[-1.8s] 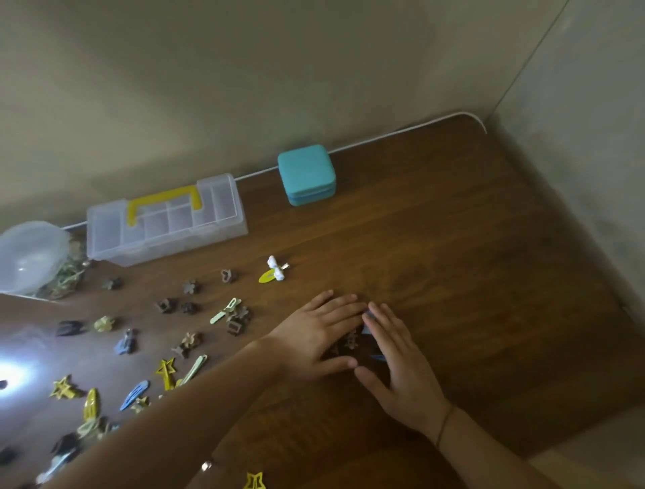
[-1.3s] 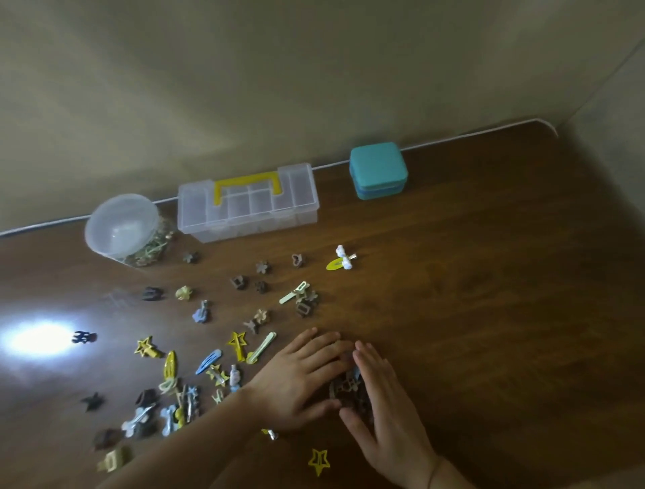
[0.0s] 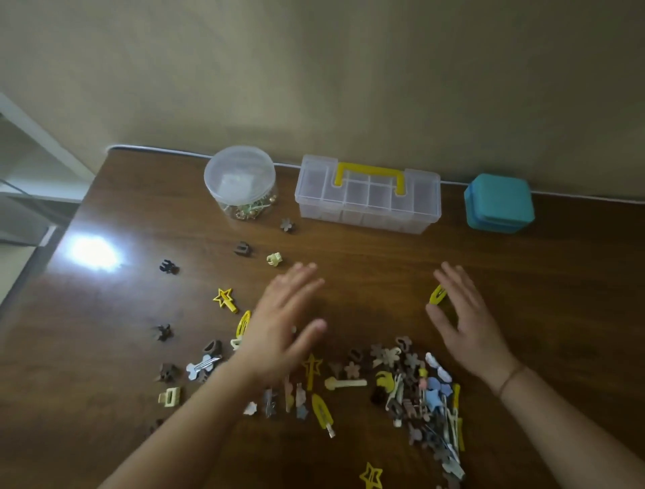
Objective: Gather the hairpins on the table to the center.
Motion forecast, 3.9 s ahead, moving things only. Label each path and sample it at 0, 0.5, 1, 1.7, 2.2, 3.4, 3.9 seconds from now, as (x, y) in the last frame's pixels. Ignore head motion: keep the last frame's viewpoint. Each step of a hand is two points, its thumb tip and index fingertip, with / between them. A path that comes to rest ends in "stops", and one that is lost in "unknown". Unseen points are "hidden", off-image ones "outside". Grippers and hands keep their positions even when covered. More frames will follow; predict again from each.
pile of assorted hair clips: (423, 398) (389, 383) (349, 382) (349, 382) (386, 399) (350, 402) (357, 392)
blue snap hair clip: (282, 334) (282, 334) (282, 334) (282, 334) (282, 334) (282, 334) (324, 338)
left hand: (324, 316)/(323, 276) (193, 270)/(183, 244) (198, 283)/(195, 250) (143, 374)/(149, 334) (201, 387)/(195, 343) (258, 387)/(240, 335) (340, 402)/(327, 345)
right hand: (429, 301)/(432, 270) (378, 344)/(376, 302) (246, 270)/(241, 234) (453, 407)/(468, 363) (411, 422)/(436, 374) (388, 387)/(407, 337) (369, 389)/(384, 340)

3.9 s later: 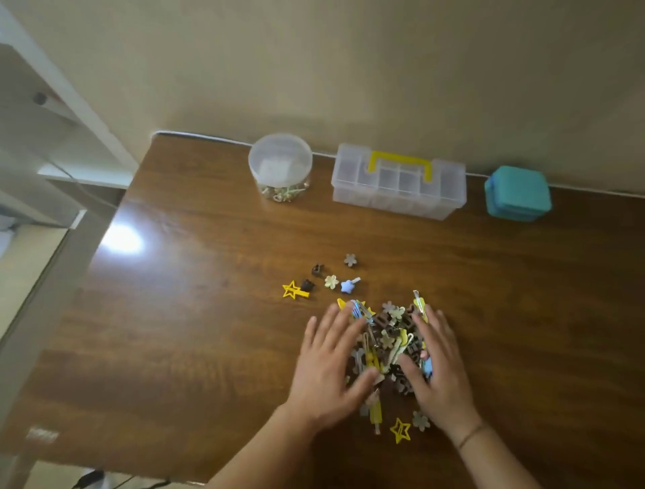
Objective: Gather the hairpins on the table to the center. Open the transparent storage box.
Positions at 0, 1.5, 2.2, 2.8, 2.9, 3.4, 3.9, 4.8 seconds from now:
clear storage box with yellow handle: (398, 181) (398, 181) (398, 181) (399, 181) (400, 186) (391, 278) (402, 278) (404, 280)
pile of assorted hair clips: (390, 353) (385, 400) (381, 399) stops
periwinkle star hair clip: (349, 286) hidden (367, 344) stops
blue snap hair clip: (357, 309) hidden hidden (360, 359) stops
left hand: (377, 359)/(363, 311) (389, 376)/(383, 325) (383, 409)/(375, 344) (352, 177)/(336, 170) (356, 191)/(340, 179) (352, 313)/(314, 241) (357, 298)/(339, 248) (354, 299)/(338, 248)
right hand: (401, 350)/(412, 311) (384, 383)/(386, 333) (387, 410)/(394, 356) (442, 194)/(463, 175) (439, 206)/(465, 182) (423, 322)/(440, 253) (351, 302)/(346, 251) (352, 290)/(346, 250)

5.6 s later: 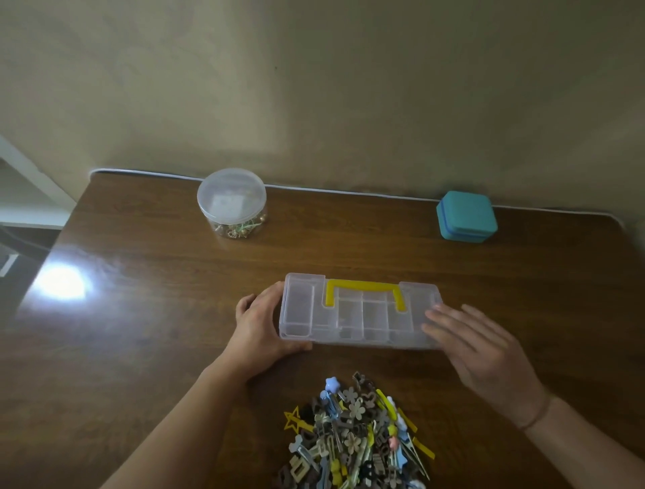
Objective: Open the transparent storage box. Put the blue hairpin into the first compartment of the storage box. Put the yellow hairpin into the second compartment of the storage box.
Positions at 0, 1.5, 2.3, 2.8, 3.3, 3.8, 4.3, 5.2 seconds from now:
clear storage box with yellow handle: (362, 312) (354, 355) (350, 382) (353, 375) (353, 377) (352, 379) (357, 383) (357, 382)
periwinkle star hair clip: (332, 384) (332, 386) (291, 372) stops
yellow double-star hair clip: hidden hidden hidden hidden hidden hidden (320, 438) (302, 388)
left hand: (312, 343)/(298, 280) (313, 385)/(291, 313) (310, 395)/(297, 326) (310, 382)/(296, 321) stops
right hand: (441, 342)/(426, 323) (328, 417)/(329, 397) (296, 389)/(298, 383) (309, 423)/(306, 397) (312, 417)/(307, 393) (305, 424)/(317, 417) (307, 381)/(305, 372) (308, 403)/(301, 394)

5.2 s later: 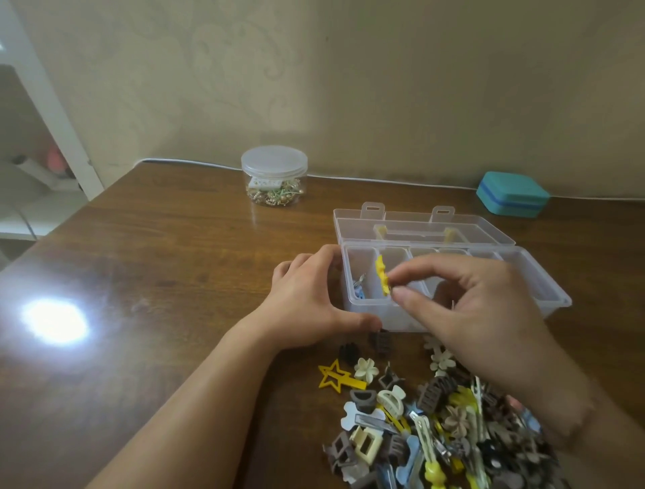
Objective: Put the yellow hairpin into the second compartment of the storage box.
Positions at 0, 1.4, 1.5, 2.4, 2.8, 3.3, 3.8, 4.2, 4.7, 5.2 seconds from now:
yellow open star hair clip: (340, 377) (365, 265) (361, 289) (361, 289) (361, 289) (361, 289) (361, 289) (361, 289) hidden hidden
white bone-shaped hair clip: (364, 417) (364, 417) (364, 417) (364, 417) (368, 314) hidden hidden hidden hidden hidden
yellow snap hair clip: hidden hidden hidden (395, 402) (395, 402) (395, 402) (379, 396) (372, 279) (362, 282) (362, 282)
right hand: (392, 294)/(382, 280) (376, 259)/(386, 241) (389, 253)/(397, 235) (350, 411)/(348, 371) (384, 316)/(360, 310) (379, 366)/(376, 350) (364, 406)/(373, 372) (374, 277)/(379, 272) outside/(361, 441) (387, 463)/(372, 431)

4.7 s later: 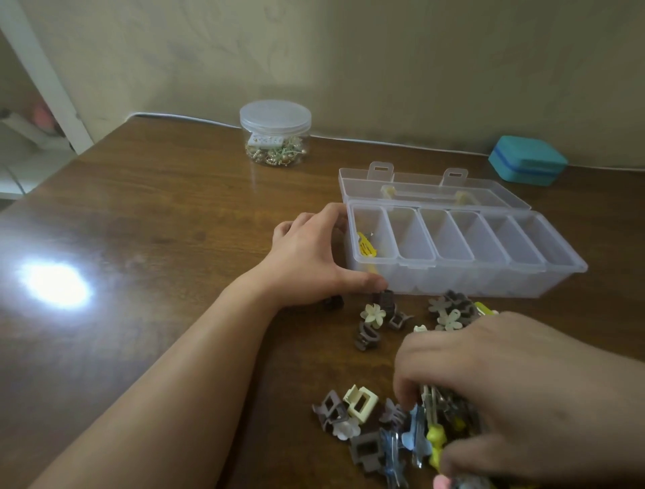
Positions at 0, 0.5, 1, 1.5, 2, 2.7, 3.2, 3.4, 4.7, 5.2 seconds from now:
light blue bone-shaped hair clip: (417, 434) (402, 415) (384, 314) (372, 249) stops
cream hair clip with yellow beads: (434, 429) (434, 429) (434, 429) (406, 387) (417, 232) (398, 278) (398, 278) hidden hidden hidden
blue multi-star hair clip: (432, 387) (432, 387) (432, 387) (432, 387) (432, 387) (427, 399) (411, 239) hidden hidden hidden
right hand: (398, 455)/(364, 398) (391, 419)/(376, 389) (391, 243)/(402, 237) (375, 421)/(344, 343) (417, 239)/(421, 224) (409, 421)/(393, 381) (431, 220)/(440, 224) unknown

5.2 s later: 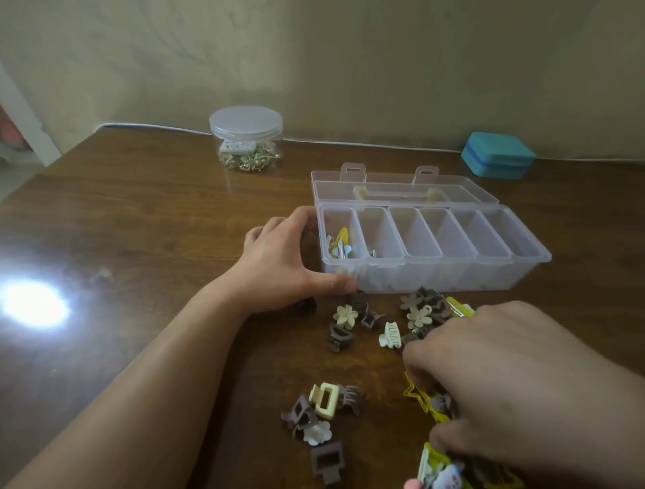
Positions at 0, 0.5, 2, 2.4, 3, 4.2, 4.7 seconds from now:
yellow open star hair clip: (416, 391) (390, 397) (371, 245) stops
hair clip with pink and yellow beads: (414, 482) (414, 482) hidden (374, 340) (368, 224) (368, 224) hidden

